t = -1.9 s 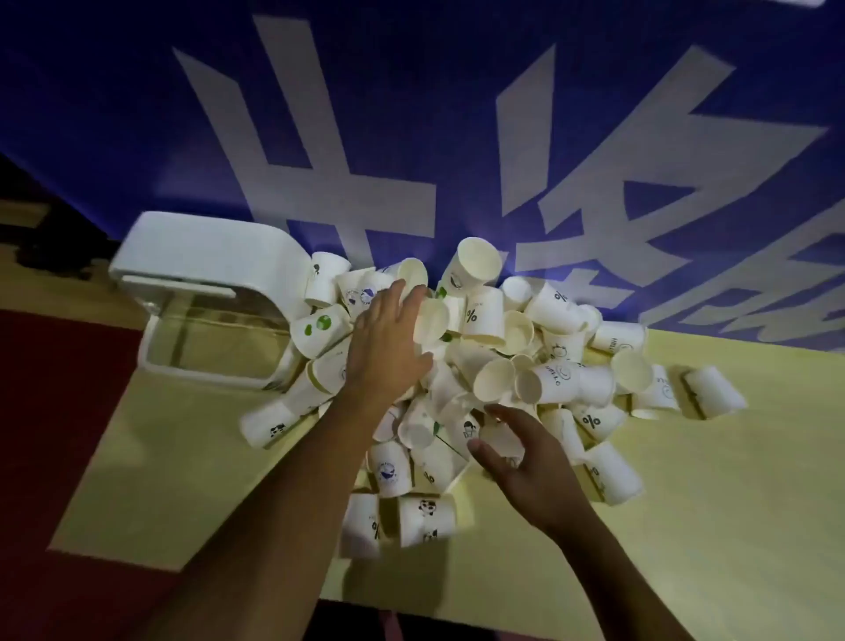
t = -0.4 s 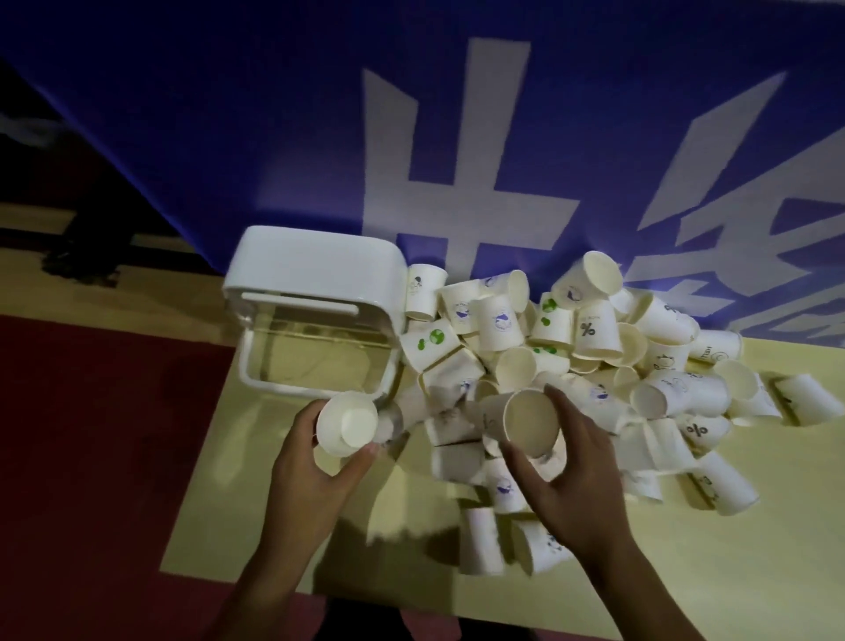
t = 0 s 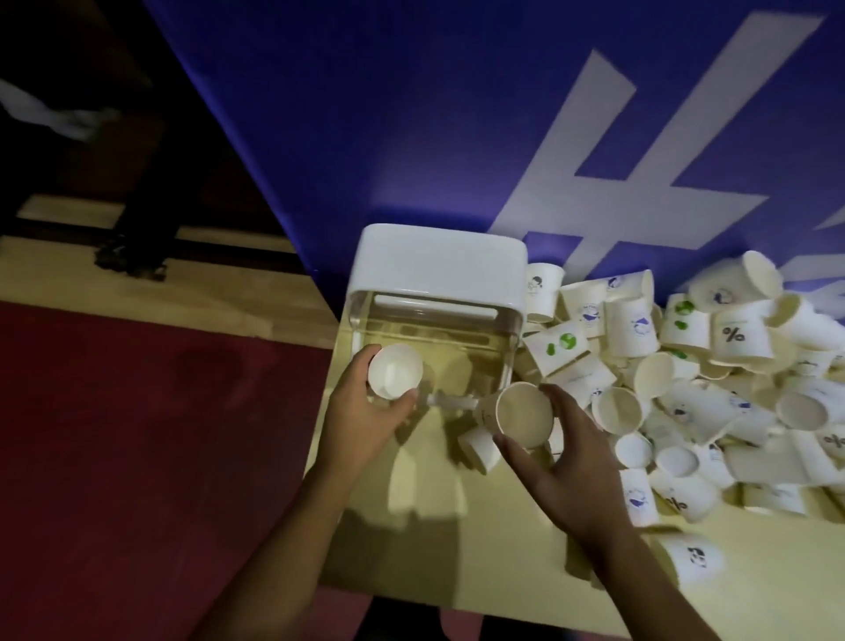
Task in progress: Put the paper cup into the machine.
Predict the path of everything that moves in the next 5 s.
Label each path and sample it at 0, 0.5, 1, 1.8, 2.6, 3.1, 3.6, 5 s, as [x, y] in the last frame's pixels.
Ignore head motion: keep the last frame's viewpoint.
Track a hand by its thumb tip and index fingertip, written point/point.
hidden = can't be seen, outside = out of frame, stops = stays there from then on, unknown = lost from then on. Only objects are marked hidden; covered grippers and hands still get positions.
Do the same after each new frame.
white paper cup: [395, 373] [396, 364] [375, 358] hidden hidden hidden hidden hidden
white printed paper cup: [515, 414] [475, 389] [405, 360] [387, 367] [379, 362] [379, 362] [379, 362] hidden
paper cup with panda print: [687, 559] [687, 559] [687, 559] [687, 559] [687, 559] [694, 562] [718, 535] [370, 361]
paper cup with percent sign: [613, 546] [613, 546] [613, 546] [613, 546] [613, 546] [613, 546] [613, 546] [467, 468]
left hand: [419, 393]/[388, 352] [406, 385]/[394, 348] [391, 381]/[379, 344] [361, 362]/[374, 346] [583, 511]/[580, 471] [697, 608]/[698, 539] [735, 593]/[727, 527] [388, 387]/[356, 339]
right hand: [499, 439]/[534, 393] [451, 408]/[489, 363] [382, 374]/[419, 328] [371, 381]/[392, 332] [598, 553]/[608, 524] outside outside [481, 454]/[496, 435]

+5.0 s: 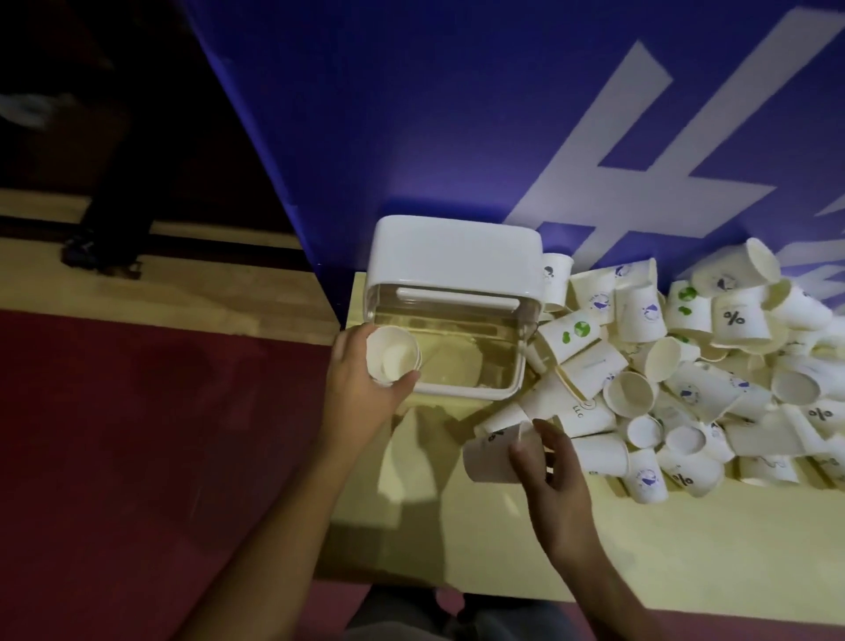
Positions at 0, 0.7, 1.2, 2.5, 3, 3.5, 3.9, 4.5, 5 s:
paper cup with percent sign: [499, 456] [468, 391] [408, 348] [402, 356] stops
white paper cup with small logo: [700, 387] [700, 387] [700, 387] [700, 387] [700, 387] [714, 398] [785, 389] [764, 406] [645, 395]
paper cup with smiley print: [799, 383] [799, 383] [799, 383] [799, 383] [799, 383] [799, 383] [799, 383] [807, 384] [749, 396]
left hand: [416, 380]/[380, 332] [415, 380]/[399, 340] [362, 341]/[369, 324] [524, 402]/[510, 371] [692, 433]/[670, 387] [712, 427]/[747, 379] [809, 423]/[794, 358] [801, 444]/[763, 381] [681, 430]/[654, 372]
right hand: [519, 442]/[526, 422] [453, 415]/[489, 368] [385, 371]/[416, 325] [526, 447]/[529, 428] [681, 516]/[677, 501] [793, 506]/[784, 487] outside [835, 359]/[811, 386] [742, 419]/[777, 375]

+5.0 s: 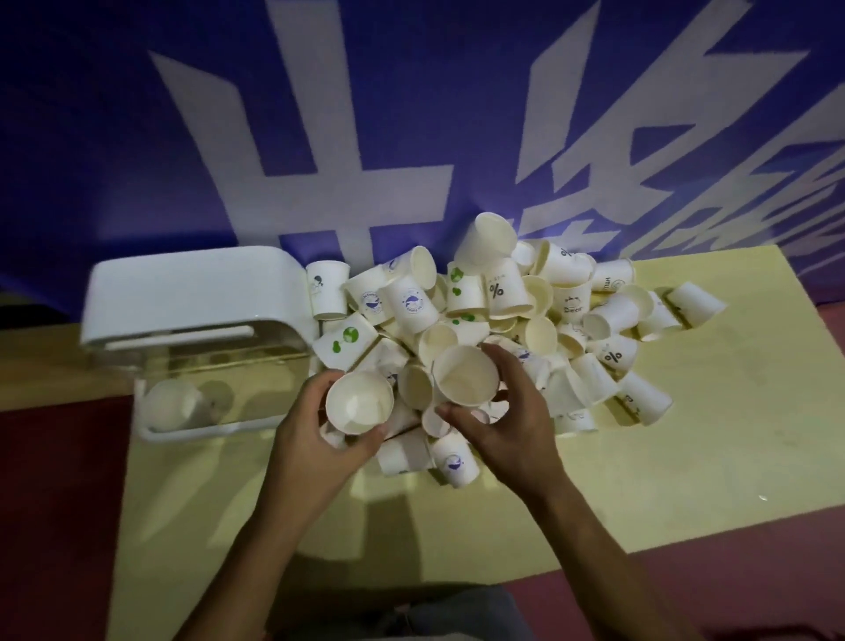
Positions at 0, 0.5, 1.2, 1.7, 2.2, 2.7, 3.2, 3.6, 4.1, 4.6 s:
white paper cup with small logo: [359, 402] [126, 445] [158, 407] [147, 406] hidden hidden hidden hidden hidden hidden
paper cup with smiley print: [466, 375] [227, 434] [203, 414] [151, 403] [171, 405] stops
paper cup with panda print: [308, 444] [308, 444] [308, 444] [308, 444] [308, 444] [308, 444] [308, 444] [316, 452] [345, 506] [377, 494]
left hand: [389, 431]/[354, 378] [151, 471]/[106, 423] [171, 428]/[149, 388] [142, 424]/[129, 383] [143, 415]/[149, 385] [138, 411]/[142, 384] [271, 476]/[264, 449] [329, 482]/[297, 453] [369, 512]/[320, 476] [402, 500]/[375, 464]
right hand: [443, 406]/[483, 351] [183, 472]/[225, 402] [155, 461]/[203, 387] [110, 437]/[146, 369] [142, 421]/[171, 368] [138, 424]/[171, 361] [302, 493]/[309, 477] [405, 533]/[403, 524] [498, 479]/[535, 442] [505, 477]/[525, 440]

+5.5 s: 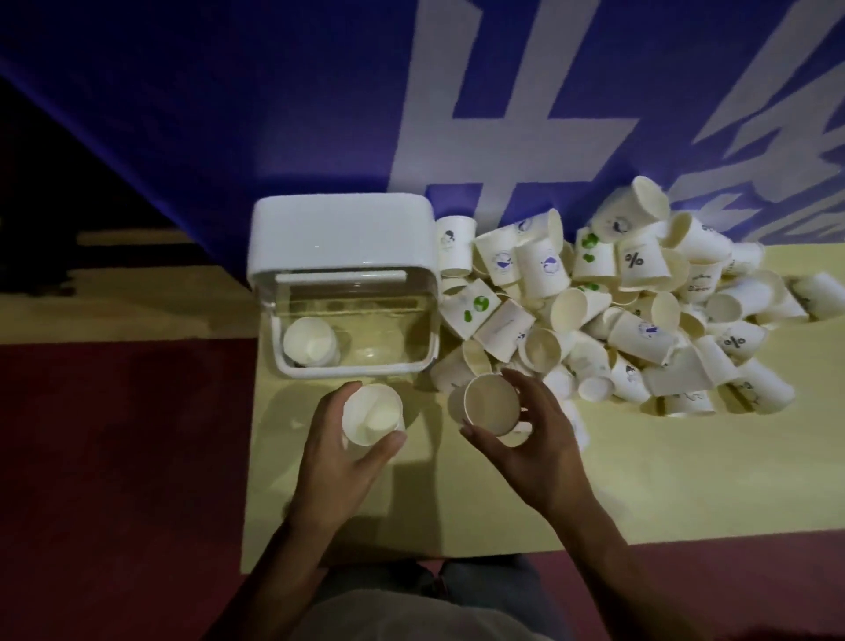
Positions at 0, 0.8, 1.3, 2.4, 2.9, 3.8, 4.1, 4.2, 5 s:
paper cup with panda print: [372, 415] [305, 337] [298, 338] hidden hidden hidden hidden hidden hidden
paper cup with percent sign: [486, 403] [354, 357] [307, 323] [306, 337] stops
paper cup with blue logo: [630, 209] [630, 209] [630, 209] [630, 209] [630, 209] [630, 209] [636, 206] [635, 205] [592, 266]
paper cup with percent sign: [640, 259] [640, 259] [640, 259] [640, 259] [640, 259] [640, 259] [640, 259] [640, 259] [658, 259]
left hand: [401, 437]/[364, 387] [323, 355]/[290, 311] [306, 361]/[278, 312] [282, 345]/[286, 327] [318, 342]/[319, 323] [620, 267]/[587, 221] [678, 225]/[629, 175] [677, 216]/[632, 174] [640, 275]/[590, 235]
right hand: [464, 431]/[503, 374] [334, 380]/[374, 331] [285, 345]/[329, 293] [301, 355]/[305, 305] [363, 365]/[377, 329] [657, 358]/[664, 332] [693, 331]/[695, 310] [694, 322]/[696, 304] [643, 281]/[684, 262]

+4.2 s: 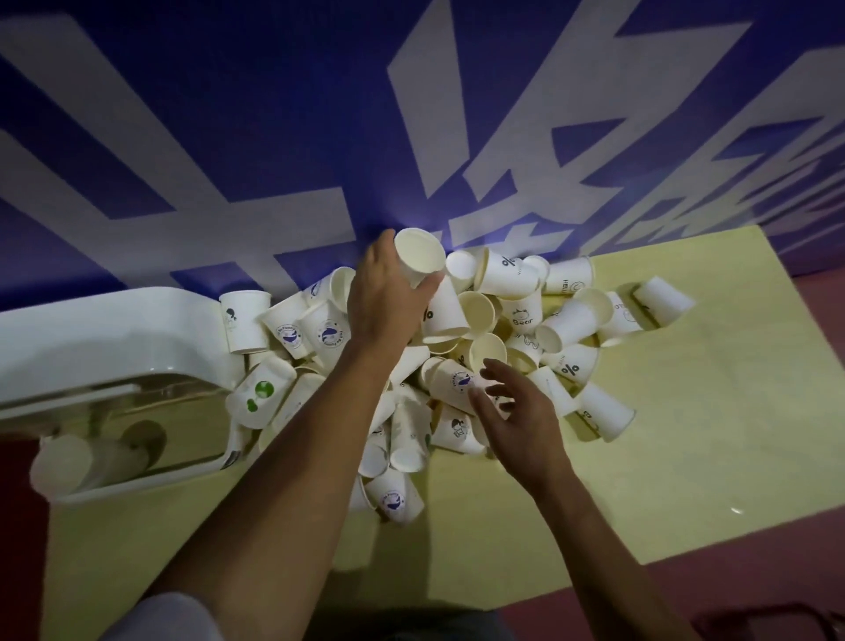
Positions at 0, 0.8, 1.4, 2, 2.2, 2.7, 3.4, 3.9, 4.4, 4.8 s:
paper cup with blue logo: [417, 255] [354, 341] [228, 434] [4, 483] [24, 470] [85, 459] hidden hidden hidden hidden
paper cup with percent sign: [442, 311] [444, 314] [309, 429] [80, 487] [85, 478] [69, 476] [34, 472] [63, 461] stops
left hand: [444, 269]/[393, 228] [380, 357]/[326, 316] [226, 477]/[188, 412] outside [7, 508]/outside [69, 484]/[42, 444] outside/[6, 459] [22, 491]/[31, 458] [68, 488]/[72, 456] [277, 439]/[265, 393]
right hand: [475, 386]/[484, 359] [426, 342]/[476, 311] [270, 459]/[321, 395] [36, 527]/[94, 454] [43, 516]/[94, 447] [17, 518]/[85, 440] outside/[45, 440] [35, 490]/[63, 425] [175, 495]/[181, 466] [320, 496]/[320, 472]

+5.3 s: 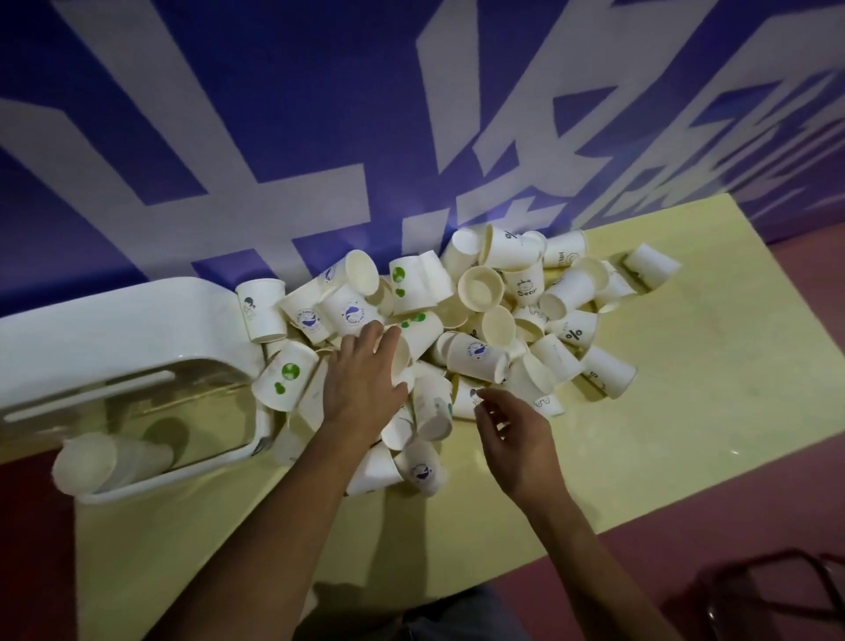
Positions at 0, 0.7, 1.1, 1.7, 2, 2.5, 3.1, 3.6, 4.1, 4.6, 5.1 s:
white paper cup: [393, 352] [401, 356] [400, 352] [372, 354] [335, 369] [163, 432] outside [61, 466] [82, 461] hidden hidden
white paper cup: [528, 378] [524, 380] [522, 382] [542, 364] [510, 352] [325, 394] [155, 453] [157, 445] [100, 452] [100, 455] [114, 453]
left hand: [408, 380]/[392, 325] [399, 382]/[398, 330] [415, 376]/[392, 322] [410, 372]/[356, 320] [371, 389]/[313, 334] [194, 454]/[126, 406] [14, 514]/outside [75, 489]/[34, 449] [97, 488]/[50, 435] outside/[30, 442] [42, 479]/[46, 444]
right hand: [482, 409]/[478, 394] [515, 376]/[548, 350] [519, 373]/[555, 358] [537, 358]/[566, 345] [494, 366]/[532, 329] [273, 438]/[309, 360] [56, 516]/[108, 433] [58, 502]/[108, 427] [2, 511]/[43, 431] [5, 511]/[56, 433] [45, 490]/[80, 421]

